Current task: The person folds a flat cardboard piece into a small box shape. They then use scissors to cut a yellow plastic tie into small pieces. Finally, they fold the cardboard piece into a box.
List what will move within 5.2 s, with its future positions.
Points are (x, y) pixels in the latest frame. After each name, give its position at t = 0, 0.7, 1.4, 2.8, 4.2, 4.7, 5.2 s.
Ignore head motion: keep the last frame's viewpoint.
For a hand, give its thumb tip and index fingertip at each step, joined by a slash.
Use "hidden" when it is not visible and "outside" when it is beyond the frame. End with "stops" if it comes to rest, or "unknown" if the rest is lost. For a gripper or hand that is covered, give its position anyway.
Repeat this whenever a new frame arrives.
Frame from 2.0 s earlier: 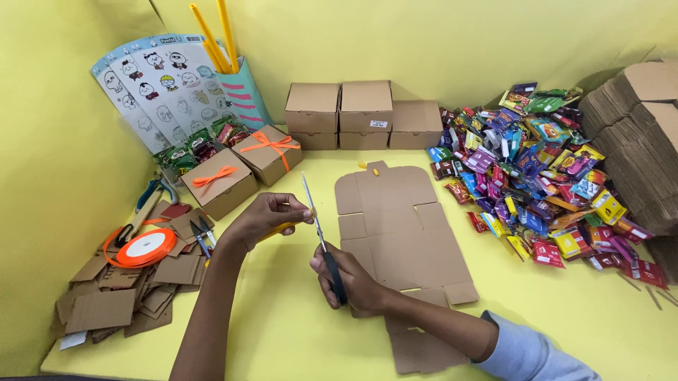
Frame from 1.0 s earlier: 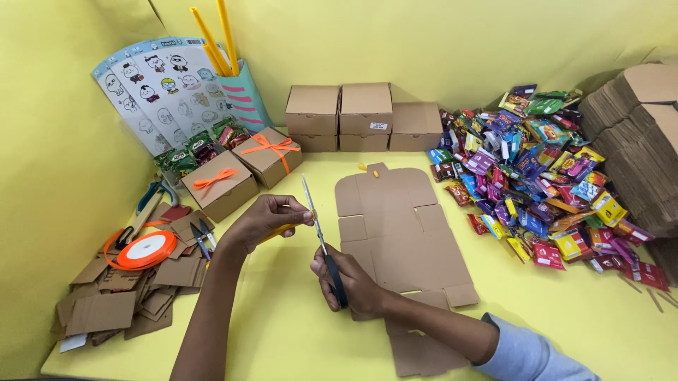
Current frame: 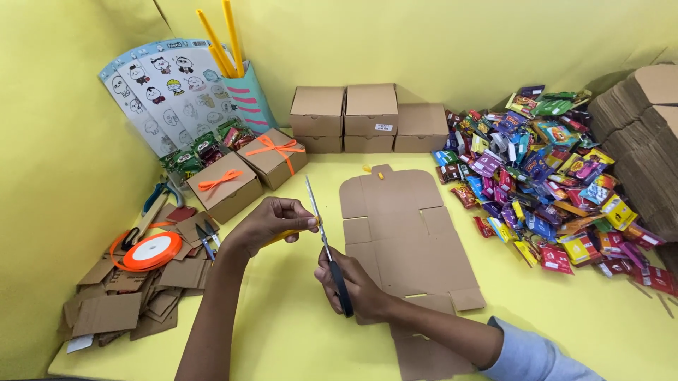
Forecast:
left hand: (315, 224)/(307, 229) (306, 209)/(299, 213) (305, 209)/(299, 211) (306, 215)/(294, 217) (304, 216)/(294, 217) (306, 219)/(294, 221) (310, 216)/(299, 220)
right hand: (316, 266)/(327, 273) (315, 266)/(327, 270) (311, 279)/(323, 275) (306, 271)/(323, 276) (304, 272)/(323, 276) (308, 273)/(324, 276) (310, 270)/(325, 276)

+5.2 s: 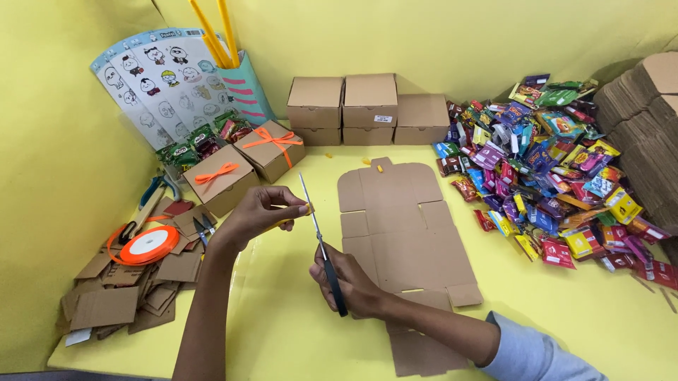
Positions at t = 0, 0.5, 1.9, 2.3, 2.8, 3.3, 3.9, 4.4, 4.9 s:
black-handled scissors: (322, 249) (320, 248) (322, 248) (321, 248) (322, 245) (322, 244) (323, 247) (323, 244) (334, 236)
left hand: (308, 210)/(297, 214) (304, 212)/(294, 213) (305, 217)/(299, 219) (307, 216)/(300, 219) (309, 216)/(302, 221) (309, 217)/(302, 219) (309, 223)/(304, 225) (306, 217)/(298, 220) (302, 203)/(302, 199)
right hand: (309, 265)/(323, 271) (306, 268)/(322, 271) (305, 269)/(325, 270) (305, 267)/(325, 269) (307, 260)/(323, 267) (307, 264)/(325, 267) (307, 260)/(322, 268) (308, 258)/(320, 268) (326, 243)/(321, 254)

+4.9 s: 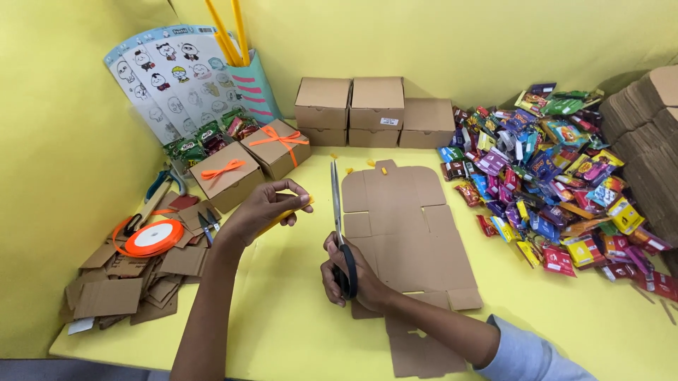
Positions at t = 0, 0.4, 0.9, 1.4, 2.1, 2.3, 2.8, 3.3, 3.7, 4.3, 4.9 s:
black-handled scissors: (339, 235) (337, 236) (339, 231) (333, 236) (331, 236) (330, 236) (328, 237) stops
right hand: (331, 242)/(326, 253) (327, 247)/(331, 258) (328, 251)/(340, 256) (323, 258)/(334, 261) (323, 254)/(328, 265) (323, 253)/(326, 264) (319, 260)/(327, 266) (313, 263)/(324, 268) stops

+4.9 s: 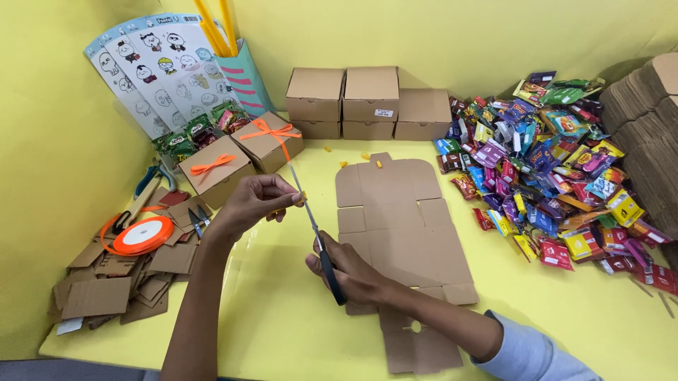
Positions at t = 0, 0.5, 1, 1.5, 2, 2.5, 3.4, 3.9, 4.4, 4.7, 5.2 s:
left hand: (301, 202)/(297, 196) (300, 201)/(296, 196) (299, 201)/(295, 197) (303, 205)/(298, 201) (302, 204)/(297, 202) (305, 210)/(301, 207) (307, 208)/(303, 205) (312, 211)/(306, 209) stops

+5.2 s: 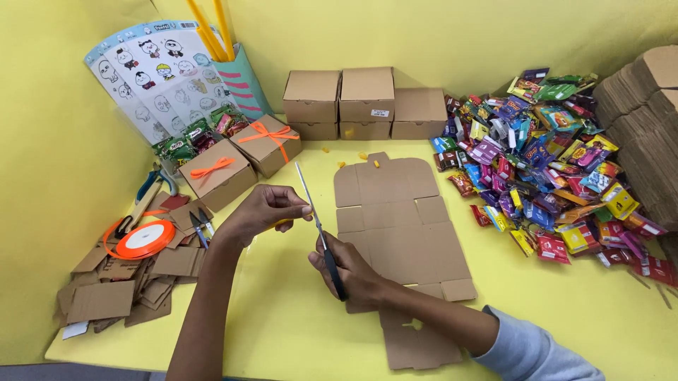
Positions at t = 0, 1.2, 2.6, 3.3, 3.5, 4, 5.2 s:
black-handled scissors: (321, 232) (337, 199) (301, 230) (293, 242) stops
long yellow plastic straw: (264, 225) (240, 212) (248, 218) (272, 222) (282, 224) (288, 231) (297, 232)
left hand: (310, 214)/(307, 210) (285, 200)/(280, 191) (293, 191)/(293, 182) (319, 208)/(322, 198) (331, 211)/(339, 207) (338, 213)/(343, 209) (345, 230)/(344, 226)
right hand: (311, 253)/(319, 263) (326, 225)/(340, 220) (309, 256)/(311, 239) (342, 211)/(335, 190) (348, 208)/(343, 205) (350, 211)/(347, 197) (358, 222)/(354, 216)

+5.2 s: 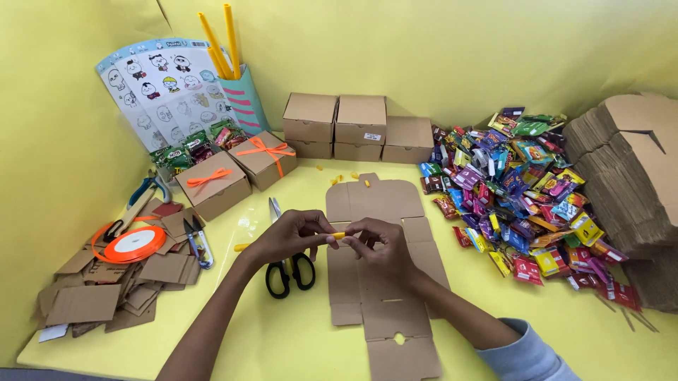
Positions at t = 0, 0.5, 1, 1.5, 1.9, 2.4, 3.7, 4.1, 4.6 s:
long yellow plastic straw: (289, 241) (263, 226) (221, 236) stops
small yellow straw piece: (368, 183) (368, 183) (368, 183) (368, 183) (371, 182) (349, 181) hidden hidden hidden
left hand: (335, 244)/(334, 239) (311, 222)/(310, 216) (274, 207)/(273, 192) (329, 245)/(332, 230) (333, 253)/(337, 233) (336, 254)/(338, 235) (336, 254)/(337, 237) (375, 304)/(379, 254) outside/(410, 298)
right hand: (347, 236)/(344, 231) (364, 221)/(365, 220) (378, 225)/(379, 209) (381, 222)/(384, 205) (367, 208)/(369, 188) (356, 189)/(350, 170) (410, 244)/(408, 225) (411, 244)/(403, 229) (413, 244)/(403, 230)

